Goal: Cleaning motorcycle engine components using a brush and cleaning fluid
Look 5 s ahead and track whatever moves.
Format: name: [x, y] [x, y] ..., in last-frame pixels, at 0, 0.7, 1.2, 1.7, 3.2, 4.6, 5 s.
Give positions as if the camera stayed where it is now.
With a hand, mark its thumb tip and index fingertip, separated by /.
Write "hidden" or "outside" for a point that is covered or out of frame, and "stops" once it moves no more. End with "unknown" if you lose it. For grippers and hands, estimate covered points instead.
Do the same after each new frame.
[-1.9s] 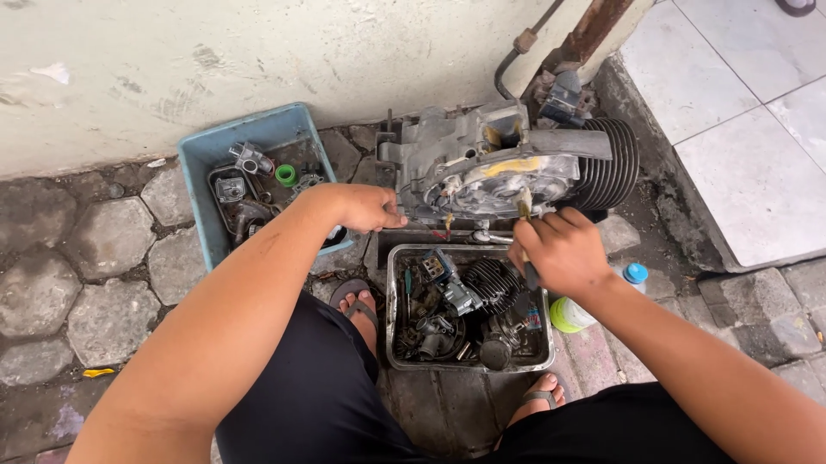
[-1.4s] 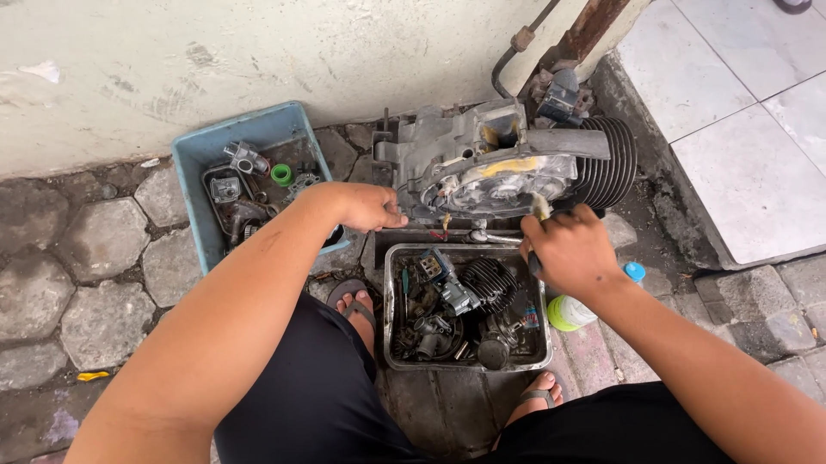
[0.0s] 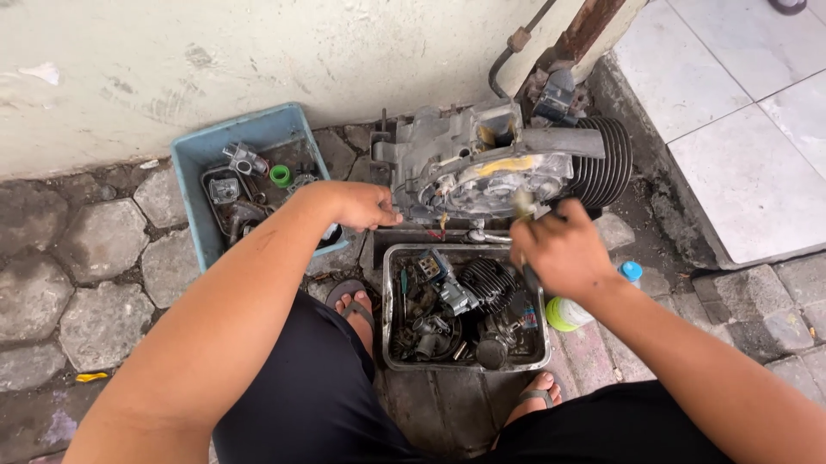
wooden-handled brush with black tip: [527, 238] [528, 228] [515, 232] [508, 233] [520, 236] [607, 261] [559, 255]
plastic bottle of green fluid with blue cap: [585, 305] [585, 305] [585, 305] [585, 305] [585, 305] [620, 294] [602, 300]
left hand: [399, 221]/[384, 219] [403, 221]/[386, 217] [401, 219]/[386, 216] [402, 221]/[387, 216] [402, 220]/[388, 217] [570, 272]/[569, 259] [525, 271]/[507, 263]
right hand: [519, 245]/[524, 240] [519, 240]/[529, 235] [509, 245]/[515, 238] [504, 245]/[508, 239] [513, 241]/[521, 243] [624, 277]/[634, 247] [613, 288]/[626, 271]

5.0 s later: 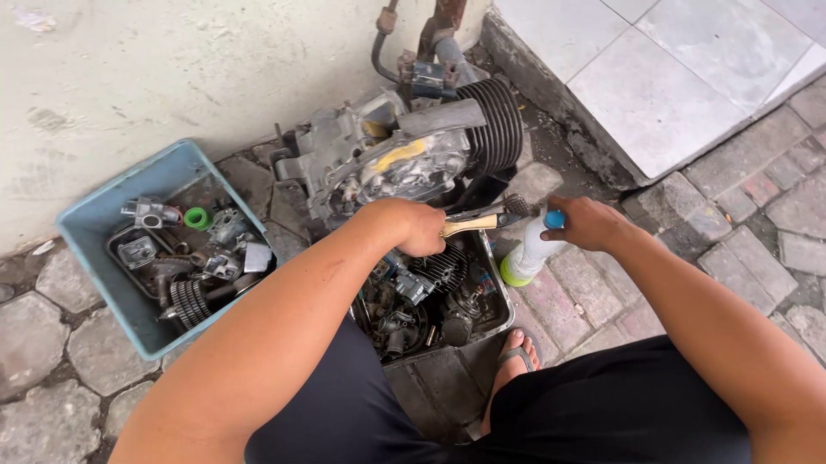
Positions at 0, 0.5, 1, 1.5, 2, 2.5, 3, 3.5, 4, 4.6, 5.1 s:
wooden-handled brush with black tip: [470, 224] [425, 259] [228, 217] [118, 188] [95, 173] [140, 142] [169, 155] [160, 163] [160, 174] [195, 166] [317, 215]
plastic bottle of green fluid with blue cap: [533, 249] [512, 235] [399, 236] [338, 208] [450, 187] [350, 285] [364, 288] [418, 234] [472, 187] [351, 279] [348, 291]
left hand: [440, 249]/[426, 245] [402, 301]/[389, 289] [226, 248]/[257, 265] [138, 222]/[192, 208] [93, 182]/[190, 209] [202, 163]/[203, 174] [215, 175]/[207, 186] [200, 182]/[206, 188] [198, 195]/[200, 207] [233, 192]/[228, 205] [367, 278]/[324, 259]
right hand: [538, 235]/[547, 215] [531, 232]/[564, 225] [547, 12]/[560, 12] [485, 129]/[538, 99] [546, 200]/[516, 168] [335, 310]/[362, 247] [370, 284]/[410, 216] [513, 196]/[559, 161] [600, 180]/[616, 173] [373, 257]/[436, 180] [393, 237]/[420, 216]

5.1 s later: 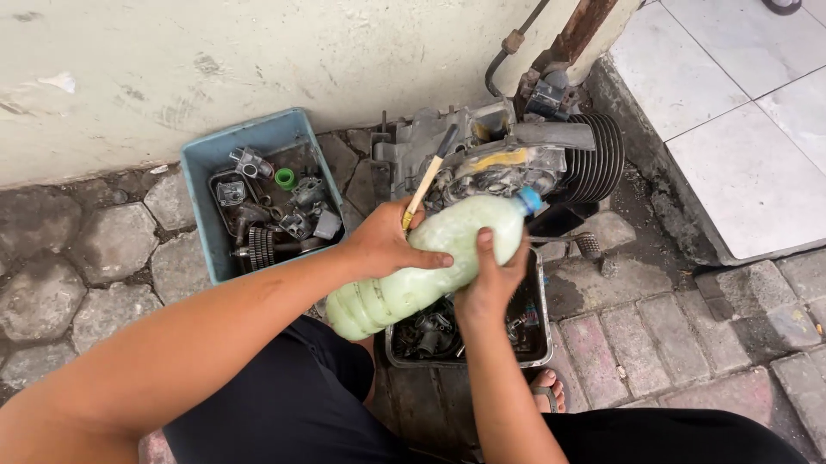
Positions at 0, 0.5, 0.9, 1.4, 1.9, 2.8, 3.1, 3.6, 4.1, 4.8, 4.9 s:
wooden-handled brush with black tip: [422, 191] [422, 202] [420, 204] [418, 203] [417, 205] [417, 208] [422, 214] [443, 204] [456, 213] [424, 267] [406, 265]
plastic bottle of green fluid with blue cap: [432, 264] [437, 265] [434, 264] [434, 266] [434, 267] [435, 269] [438, 264] [453, 254] [443, 277] [575, 294] [600, 284]
left hand: [450, 259]/[414, 232] [446, 259]/[419, 235] [445, 256]/[415, 232] [447, 257]/[414, 233] [448, 259]/[415, 233] [443, 263]/[412, 240] [447, 271]/[415, 245] [464, 258]/[432, 231] [448, 243]/[437, 220] [422, 284]/[391, 280] [405, 281]/[375, 280]
right hand: [486, 227]/[510, 219] [449, 242]/[457, 246] [449, 234]/[453, 242] [449, 235]/[453, 241] [451, 240]/[454, 244] [452, 241]/[452, 247] [444, 267]/[454, 254] [412, 288]/[442, 260] [410, 298]/[436, 289] [578, 327]/[585, 297] [599, 313]/[613, 280]

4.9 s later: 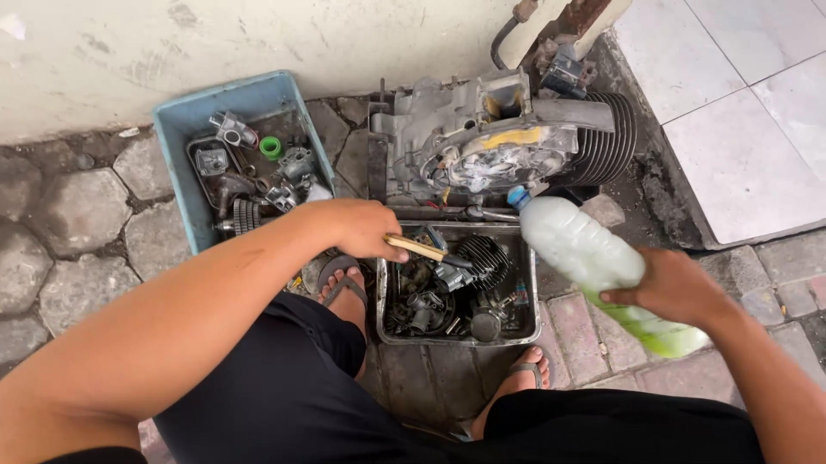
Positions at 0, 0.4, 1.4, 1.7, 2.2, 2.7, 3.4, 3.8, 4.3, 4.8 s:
wooden-handled brush with black tip: [410, 245] [409, 237] [405, 234] [405, 233] [404, 233] [407, 228] [537, 176] [701, 265] [692, 248] [669, 245]
plastic bottle of green fluid with blue cap: [603, 268] [586, 261] [556, 232] [561, 242] [568, 244] [558, 237] [598, 252] [617, 267] [632, 279] [606, 268]
left hand: [410, 261]/[377, 260] [402, 253]/[377, 248] [397, 249]/[376, 243] [397, 248]/[372, 243] [396, 248]/[371, 245] [398, 241]/[377, 240] [557, 230]/[517, 215] [650, 279]/[659, 259] [650, 275]/[656, 253] [608, 289]/[617, 238]
right hand: [601, 298]/[615, 265] [588, 282]/[609, 255] [568, 255]/[592, 220] [574, 263]/[594, 228] [579, 263]/[598, 224] [572, 261]/[594, 227] [606, 294]/[608, 248] [667, 285]/[671, 262] [668, 266]/[659, 247] [689, 232]/[679, 240]

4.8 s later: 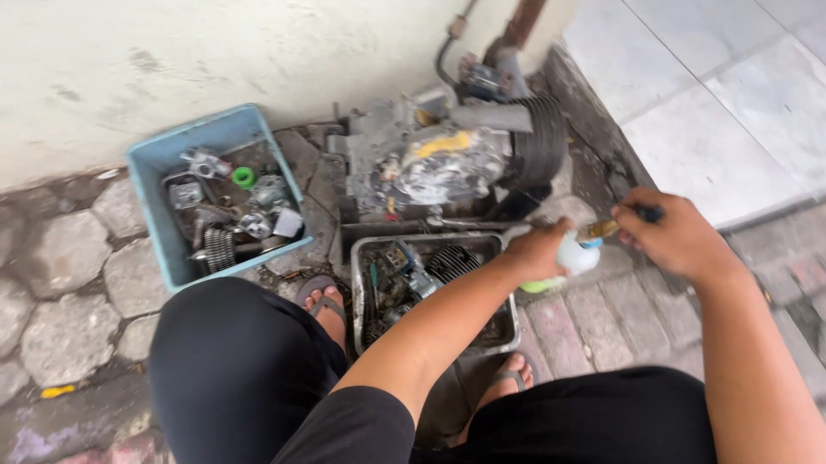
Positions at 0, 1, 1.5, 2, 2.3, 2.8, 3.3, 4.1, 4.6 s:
wooden-handled brush with black tip: [604, 227] [388, 214] [429, 208] [457, 205] [460, 206] [409, 210] [391, 208] [374, 214] [395, 207]
plastic bottle of green fluid with blue cap: [558, 258] [540, 238] stops
left hand: [567, 279]/[570, 229] [332, 274]/[322, 261] [324, 250]/[315, 237] [351, 241]/[342, 229] [359, 239]/[350, 227] [352, 240]/[341, 227] [354, 237]/[342, 225] [353, 234]/[339, 226] [351, 235]/[337, 228]
right hand: [619, 212]/[613, 222] [385, 225]/[388, 218] [425, 222]/[430, 218] [458, 228]/[458, 221] [462, 228]/[460, 222] [412, 225]/[417, 220] [396, 224]/[391, 214] [389, 239]/[385, 233] [401, 229]/[406, 225]

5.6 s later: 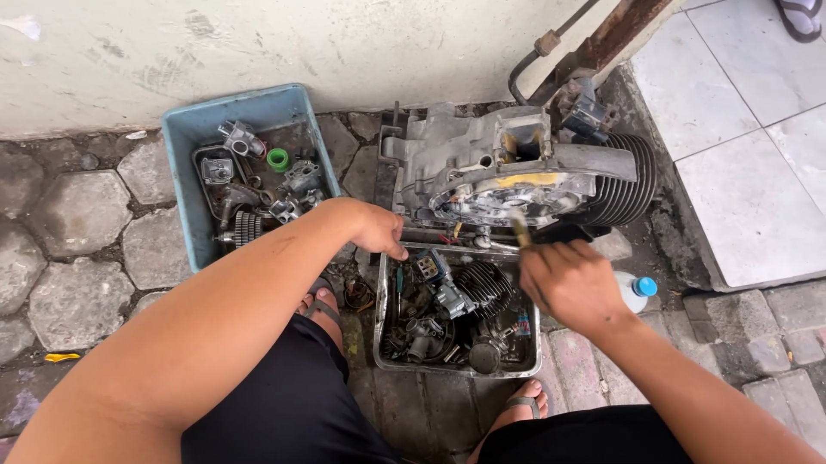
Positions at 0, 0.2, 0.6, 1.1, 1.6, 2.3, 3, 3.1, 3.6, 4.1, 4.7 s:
wooden-handled brush with black tip: [524, 245] [543, 238] [518, 247] [483, 247] [493, 244] [490, 242] [527, 237] [512, 248] [523, 243] [542, 245] [571, 248]
right hand: [522, 269]/[527, 263] [538, 262]/[545, 256] [516, 264]/[521, 260] [486, 268]/[492, 260] [488, 260]/[487, 250] [493, 255]/[496, 253] [525, 256]/[532, 254] [514, 264]/[517, 262] [516, 260]/[523, 254] [533, 257]/[545, 256] [565, 263]/[568, 254]

